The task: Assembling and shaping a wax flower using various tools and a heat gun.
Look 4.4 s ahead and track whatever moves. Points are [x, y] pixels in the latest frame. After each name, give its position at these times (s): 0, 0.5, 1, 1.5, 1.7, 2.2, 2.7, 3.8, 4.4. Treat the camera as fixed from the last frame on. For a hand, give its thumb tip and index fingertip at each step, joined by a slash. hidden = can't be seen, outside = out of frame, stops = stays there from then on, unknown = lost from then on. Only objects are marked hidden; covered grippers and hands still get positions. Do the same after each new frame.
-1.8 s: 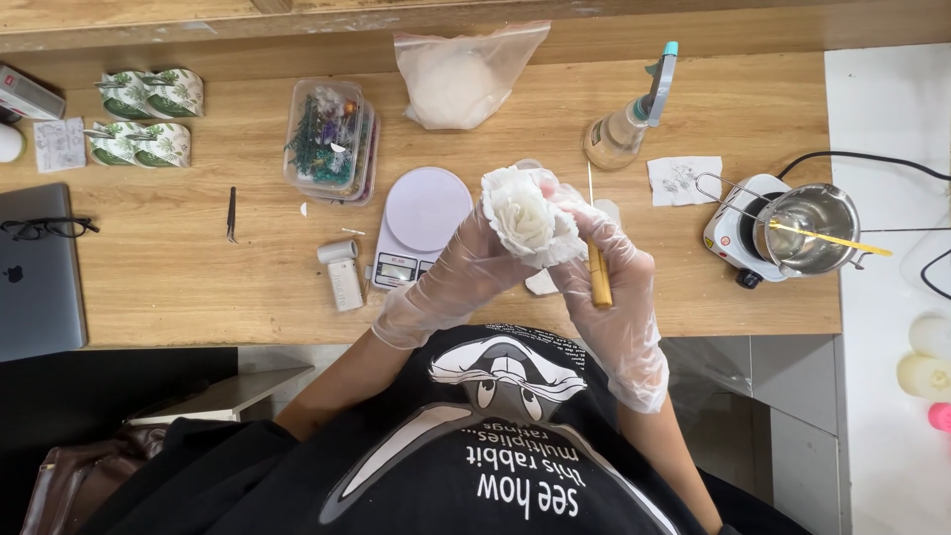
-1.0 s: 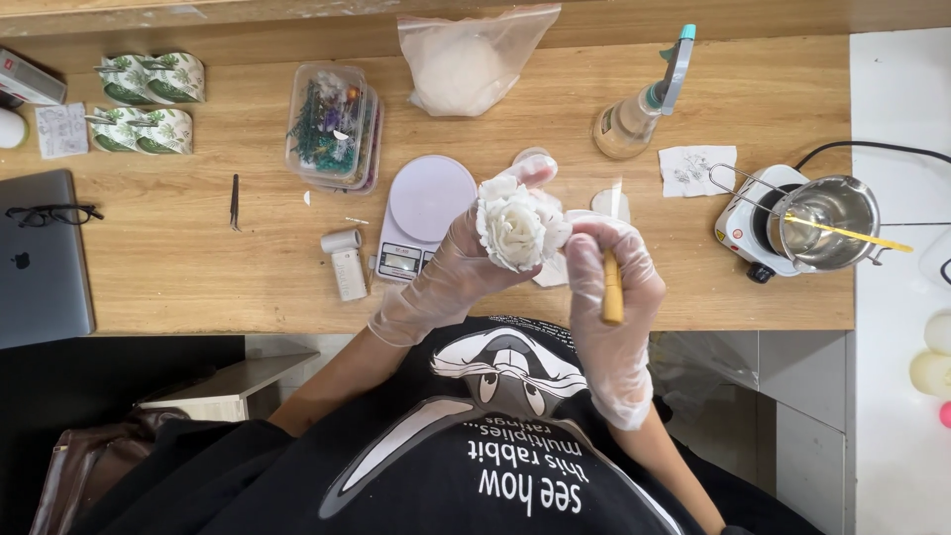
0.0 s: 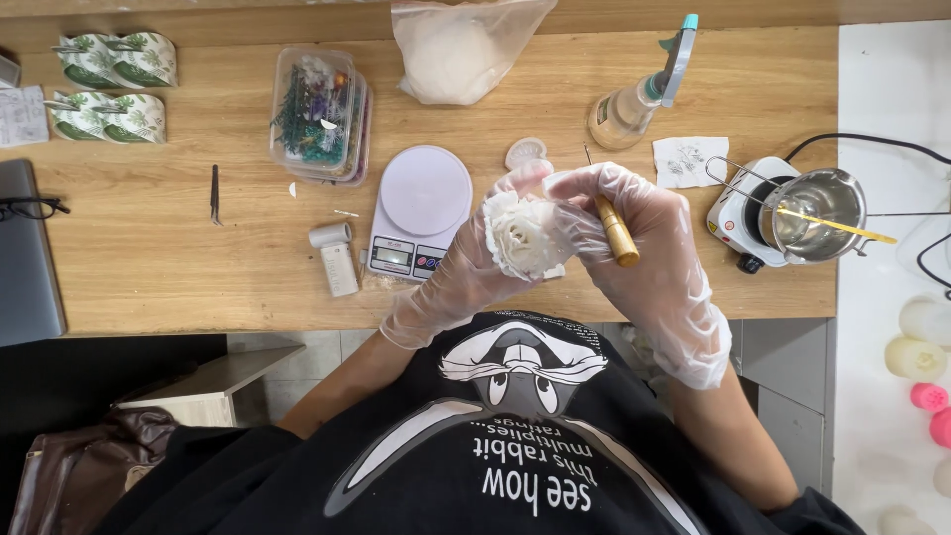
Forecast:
white wax flower: [528, 235] [515, 210] [509, 206] [532, 231] [533, 230] [526, 223] [523, 218] [533, 218] [545, 224]
wooden-handled carving tool: [614, 226] [616, 247] [602, 270] [620, 230] [632, 221] [632, 205] [646, 226] [652, 231] [645, 252]
left hand: [550, 279]/[546, 172] [541, 253]/[527, 191] [563, 258]/[517, 174] [558, 268]/[537, 199] [560, 269]/[533, 197] [561, 254]/[526, 192] [557, 243]/[524, 194] [561, 252]/[545, 205] [581, 255]/[557, 205]
right hand: [563, 216]/[559, 197] [549, 245]/[566, 204] [560, 249]/[563, 216] [554, 222]/[563, 194] [568, 207]/[566, 190] [562, 200]/[571, 170] [581, 218]/[595, 180] [577, 232]/[605, 185] [573, 256]/[602, 200]

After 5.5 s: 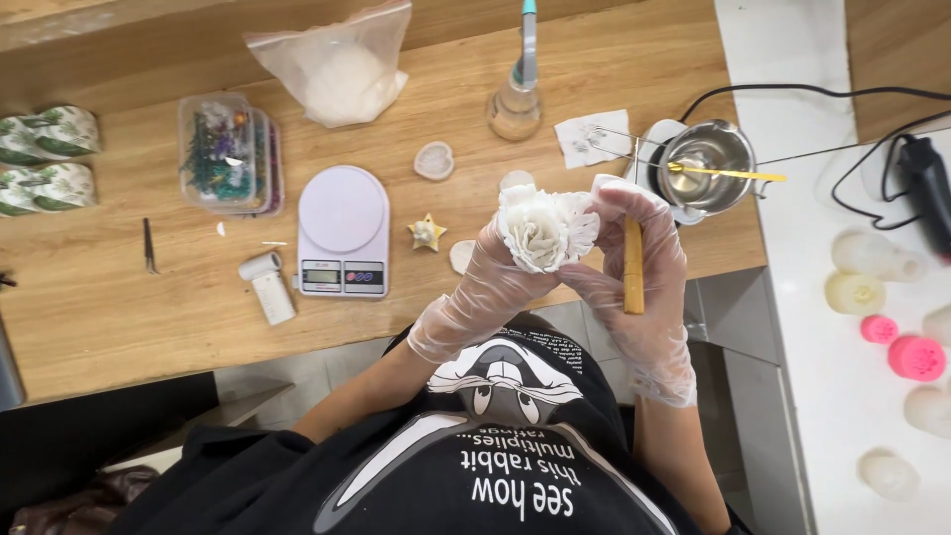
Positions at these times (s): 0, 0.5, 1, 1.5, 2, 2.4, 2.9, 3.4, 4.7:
white wax flower: [544, 227] [519, 220] [501, 199] [571, 176] [628, 170] [644, 166] [676, 168] [688, 159] [679, 150]
wooden-handled carving tool: [633, 256] [607, 238] hidden hidden hidden hidden hidden [584, 193] hidden
long gold spoon: [727, 172] [727, 172] [727, 172] [727, 172] [707, 180] [732, 176] [769, 175] outside [921, 105]
left hand: [574, 262]/[568, 217] [550, 254]/[548, 207] [527, 234]/[518, 194] [595, 211]/[592, 171] [650, 220]/[643, 172] [657, 199]/[658, 156] [674, 196]/[691, 153] [702, 186]/[706, 142] [700, 186]/[696, 126]
right hand: [555, 274]/[602, 195] [585, 236]/[579, 218] [535, 236]/[548, 244] [754, 202]/[757, 215] [730, 192]/[735, 188] [730, 194]/[726, 189] [755, 200]/[749, 197] [945, 172]/[941, 161] [901, 186]/[894, 179]

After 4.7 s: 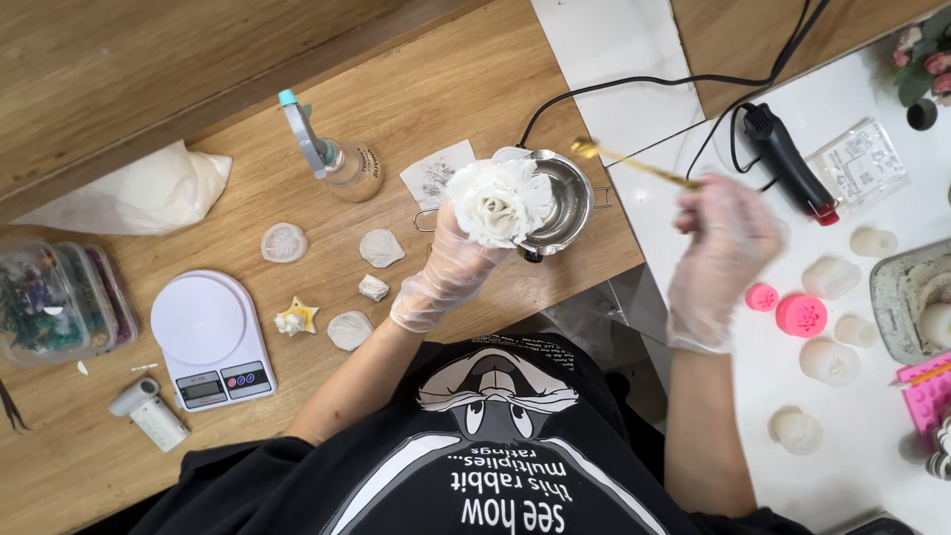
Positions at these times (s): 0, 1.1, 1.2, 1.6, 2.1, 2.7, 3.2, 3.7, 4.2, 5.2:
white wax flower: [499, 201] [494, 197] [488, 196] [480, 190] [517, 199] [509, 178] [507, 170] [521, 174] [514, 181] [545, 214]
long gold spoon: [639, 165] [584, 202] [578, 205] [570, 210] [629, 188] [624, 198] [663, 189] [631, 214] [585, 212] hidden
left hand: [526, 233]/[511, 172] [519, 233]/[501, 170] [513, 232]/[500, 169] [510, 235]/[499, 176] [531, 246]/[536, 193] [542, 215]/[521, 162] [534, 203]/[518, 153] [540, 209]/[535, 162] [549, 215]/[532, 169] [559, 270]/[565, 179]
right hand: [711, 185]/[703, 180] [612, 202]/[604, 197] [607, 202]/[602, 199] [615, 209]/[607, 206] [728, 163]/[720, 164] [705, 165]/[690, 166] [766, 191]/[746, 185] [709, 196]/[695, 191] [624, 207]/[616, 206] [533, 275]/[544, 171]

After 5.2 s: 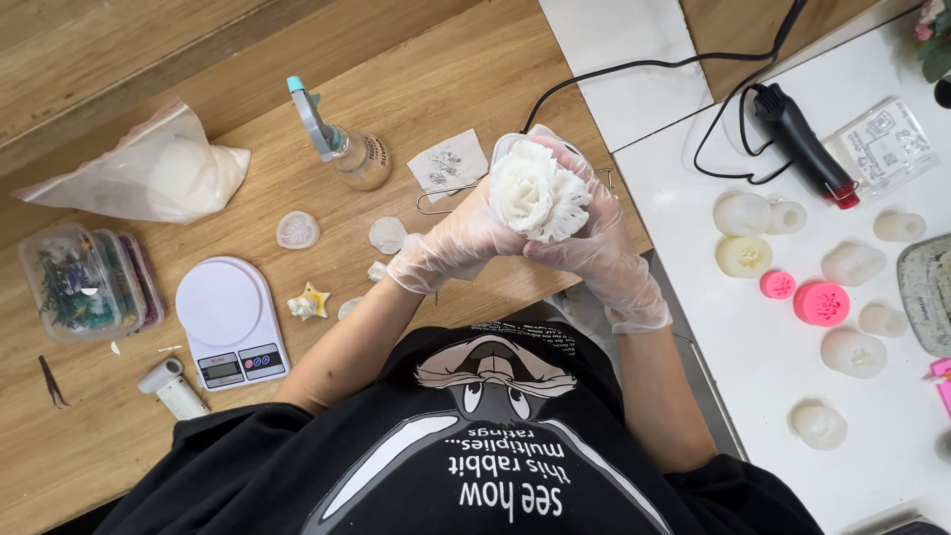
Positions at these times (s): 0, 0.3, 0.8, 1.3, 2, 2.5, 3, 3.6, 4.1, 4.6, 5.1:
white wax flower: [538, 192] [543, 199] [545, 177] [557, 178] [569, 193] [557, 176] [547, 165] [532, 144] [545, 136] [486, 130] [480, 136]
black heat gun with red nozzle: [804, 144] [804, 144] [804, 144] [804, 144] [804, 144] [804, 144] [804, 144] [804, 144] [804, 144] [771, 119] [871, 118]
left hand: [551, 248]/[560, 157] [543, 260]/[571, 185] [560, 231]/[566, 164] [574, 232]/[576, 171] [567, 250]/[588, 202] [572, 227]/[578, 176] [568, 210]/[564, 160] [558, 167]/[535, 132] [568, 177]/[553, 119] [520, 164]/[515, 131] [511, 177]/[504, 130]
right hand: [524, 252]/[538, 148] [524, 254]/[539, 151] [530, 241]/[549, 138] [523, 231]/[548, 162] [515, 242]/[545, 137] [523, 249]/[575, 117] [523, 232]/[560, 143] [523, 178]/[535, 164] [677, 164]/[695, 133] [769, 155]/[802, 125] [833, 141]/[862, 118]

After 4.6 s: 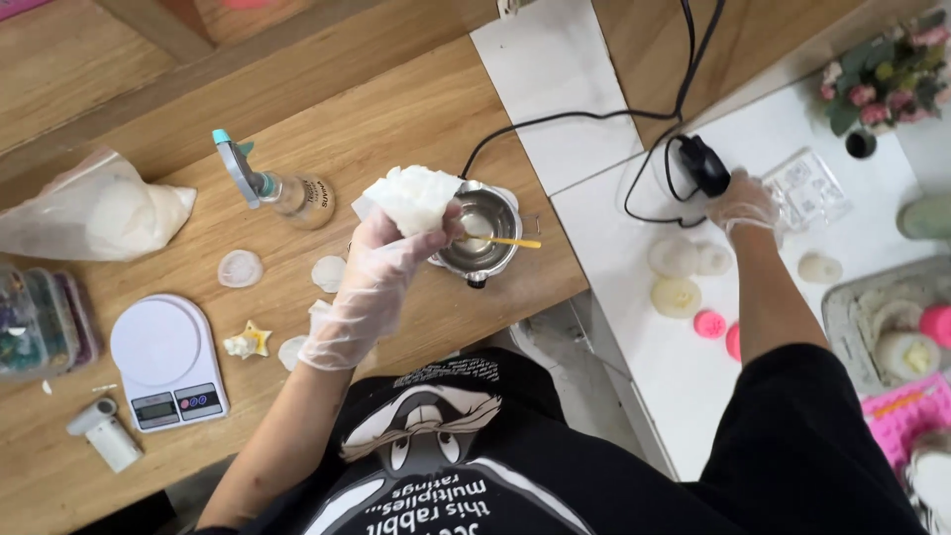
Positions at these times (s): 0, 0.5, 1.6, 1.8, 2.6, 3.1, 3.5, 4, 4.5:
white wax flower: [410, 201] [404, 206] [509, 235] [519, 244] [513, 251] [487, 249] [485, 251] [494, 247] [486, 236]
black heat gun with red nozzle: [709, 168] [792, 174] [818, 328] [759, 402] [742, 365] [738, 273] [734, 225] [765, 179] [770, 250]
left hand: [442, 236]/[442, 199] [435, 247]/[430, 199] [489, 237]/[521, 211] [493, 251]/[526, 216] [488, 262]/[528, 228] [477, 291]/[497, 213] [477, 294]/[495, 217] [485, 284]/[502, 210] [466, 256]/[509, 212]
right hand: [709, 201]/[737, 173] [761, 193]/[786, 172] outside/[928, 335] outside/[868, 404] [817, 474]/[801, 347] [929, 323]/[844, 226] [921, 329]/[838, 222] [742, 262]/[719, 211] [759, 295]/[734, 235]

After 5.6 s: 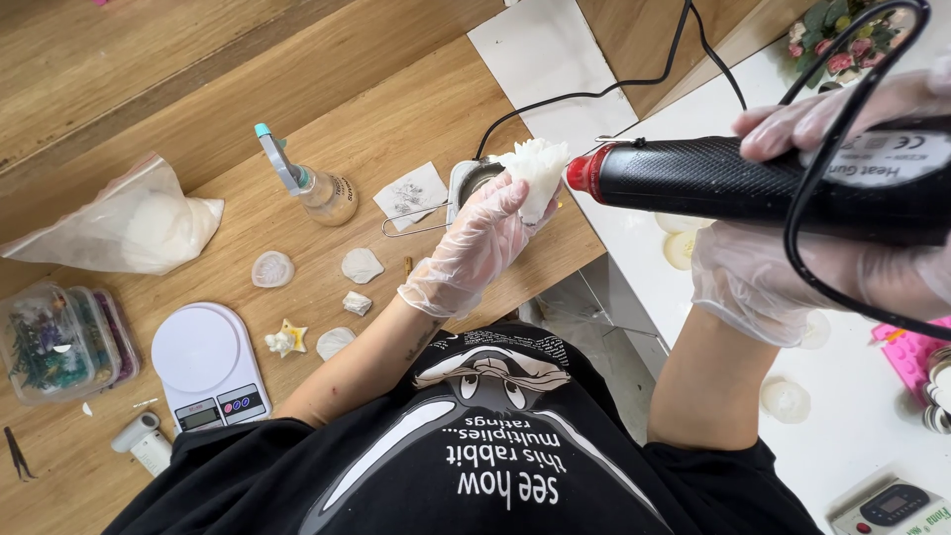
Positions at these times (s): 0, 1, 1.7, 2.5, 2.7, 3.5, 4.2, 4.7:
white wax flower: [535, 175] [451, 194] [456, 179] [485, 198] [484, 202] [481, 197] [482, 204] [477, 204]
black heat gun with red nozzle: [773, 178] [700, 209] [636, 174] [639, 202] stops
left hand: [518, 182]/[547, 156] [480, 240]/[463, 174] [485, 215]/[488, 187] [507, 238]/[514, 215] [507, 239]/[513, 216] [502, 239]/[513, 213] [512, 232]/[483, 163] [496, 226]/[485, 165]
right hand: outside/[892, 116] [803, 142]/[765, 163] [672, 153]/[676, 154] [507, 210]/[512, 189] [503, 213]/[511, 193] [504, 216]/[519, 198] [525, 209]/[544, 168] [524, 203]/[510, 209]

